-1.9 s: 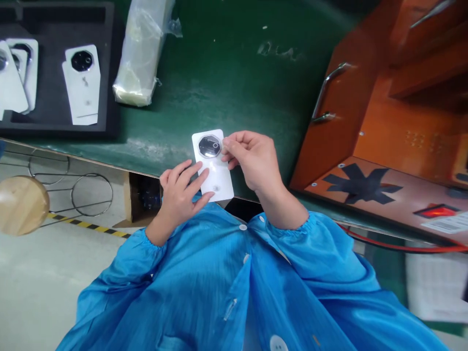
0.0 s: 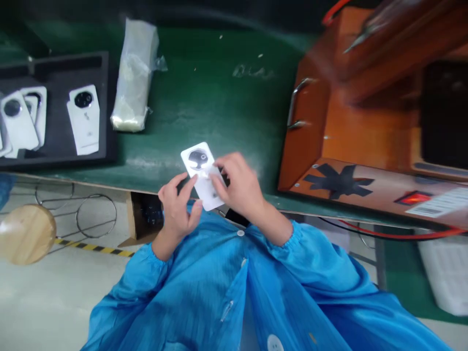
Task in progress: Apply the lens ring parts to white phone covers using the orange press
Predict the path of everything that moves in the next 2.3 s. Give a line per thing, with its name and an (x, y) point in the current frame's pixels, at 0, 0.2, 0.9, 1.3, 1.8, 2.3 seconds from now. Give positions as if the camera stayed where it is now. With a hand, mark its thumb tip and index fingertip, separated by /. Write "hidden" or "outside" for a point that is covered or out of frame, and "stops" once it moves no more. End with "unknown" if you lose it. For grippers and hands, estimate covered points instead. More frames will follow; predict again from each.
white phone cover with black lens ring: (204, 175) (210, 192) outside (464, 109) (436, 110) (436, 114)
white phone cover with black lens ring: hidden hidden outside (336, 182) (348, 211) (348, 217)
left hand: (199, 200)/(195, 178) (192, 178)/(194, 158) outside (353, 184)/(317, 180) (330, 215)/(306, 225) (321, 217)/(304, 222)
right hand: (212, 178)/(211, 167) (222, 213)/(215, 198) outside (465, 140)/(434, 124) (432, 115)/(452, 87) outside

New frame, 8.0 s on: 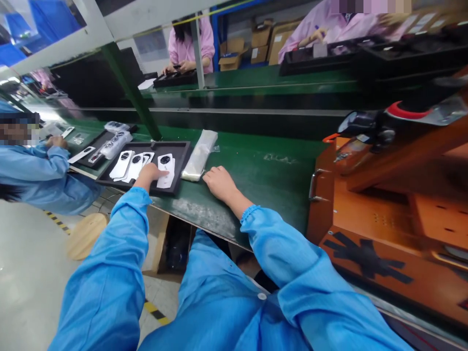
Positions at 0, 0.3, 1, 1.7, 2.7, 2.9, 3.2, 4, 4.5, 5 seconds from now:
white phone cover with black lens ring: (166, 171) (160, 165) (232, 203) (241, 199) (241, 199) (241, 199) (241, 199) (241, 199) (237, 200) (237, 212)
clear plastic film: hidden hidden (269, 229) (282, 238) (276, 243) (277, 245) (278, 243) (264, 238) (244, 221) (243, 199)
left hand: (171, 172)/(160, 174) (161, 162)/(158, 164) (225, 210)/(216, 190) (269, 238)/(269, 229) (270, 241)/(273, 238) (271, 240)/(272, 241) (271, 240)/(270, 241) (265, 246)/(261, 233) (233, 213)/(232, 220) (237, 235)/(237, 220)
right hand: (207, 179)/(204, 181) (202, 174)/(198, 172) (283, 247)/(271, 234) (305, 258)/(303, 234) (285, 247)/(281, 243) (284, 247)/(280, 246) (288, 249)/(282, 243) (279, 242)/(274, 246) (252, 214)/(255, 224) (247, 193)/(252, 201)

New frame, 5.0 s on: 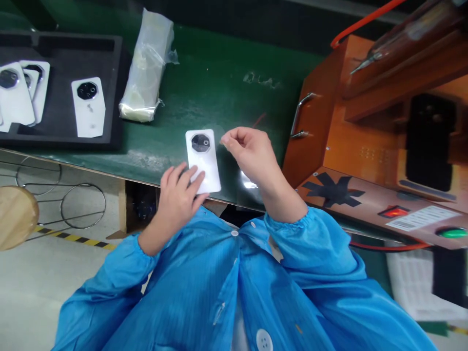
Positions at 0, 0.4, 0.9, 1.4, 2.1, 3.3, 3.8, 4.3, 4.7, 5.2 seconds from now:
white phone cover with black lens ring: hidden hidden hidden hidden hidden outside (324, 201) (220, 169) (297, 218) hidden
white phone cover with black lens ring: (203, 161) (205, 164) (205, 164) (204, 163) (201, 163) (435, 155) (410, 137) (371, 139) (382, 138) (422, 134)
clear plastic film: (212, 144) (201, 148) (201, 148) (200, 147) hidden hidden hidden hidden hidden hidden
left hand: (206, 190)/(204, 172) (208, 196)/(208, 178) (207, 197)/(208, 178) (207, 196)/(208, 178) (204, 195)/(205, 176) outside (327, 200)/(306, 190) (221, 169)/(213, 163) (289, 210)/(277, 215) (299, 213)/(291, 222)
right hand: (219, 135)/(224, 146) (202, 142)/(214, 153) (207, 143)/(214, 151) (207, 141)/(213, 149) (211, 152)/(206, 141) outside/(459, 158) (441, 173)/(414, 155) (381, 139)/(425, 107) (447, 133)/outside (443, 190)/outside

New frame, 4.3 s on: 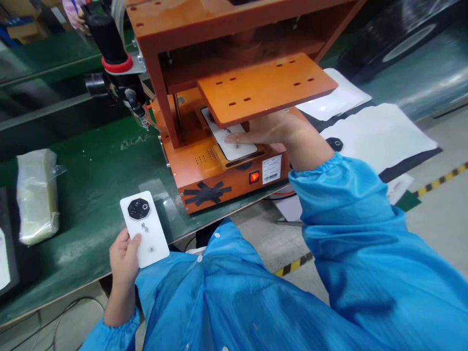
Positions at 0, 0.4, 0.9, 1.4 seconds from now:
white phone cover with black lens ring: (145, 229) (202, 237) hidden hidden
left hand: (141, 232)/(139, 227) (189, 238)/(187, 245) (208, 228)/(208, 238) (207, 229)/(207, 238)
right hand: (223, 142)/(230, 113) (236, 129)/(241, 106) (254, 164)/(252, 143) (223, 158)/(231, 139)

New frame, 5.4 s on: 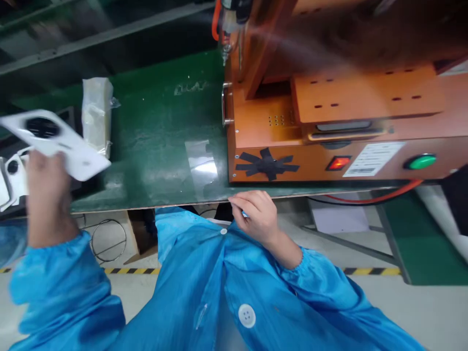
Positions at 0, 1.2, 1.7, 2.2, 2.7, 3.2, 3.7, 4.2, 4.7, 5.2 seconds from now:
white phone cover with black lens ring: hidden (149, 165) (149, 165) (149, 165) (146, 165) (161, 167) (172, 177) (171, 177) (171, 177) (168, 179)
clear plastic film: (204, 170) (195, 170) (195, 167) (192, 181) (161, 183) (156, 160) (157, 168) (158, 167) (159, 166) hidden
right hand: (234, 203)/(225, 201) (200, 174)/(195, 164) (199, 174)/(199, 176) (208, 183)/(208, 187) (167, 171)/(177, 176) (157, 155)/(169, 161) (163, 162)/(167, 168) (166, 162)/(169, 167) (170, 162)/(171, 166) (169, 168)/(169, 160)

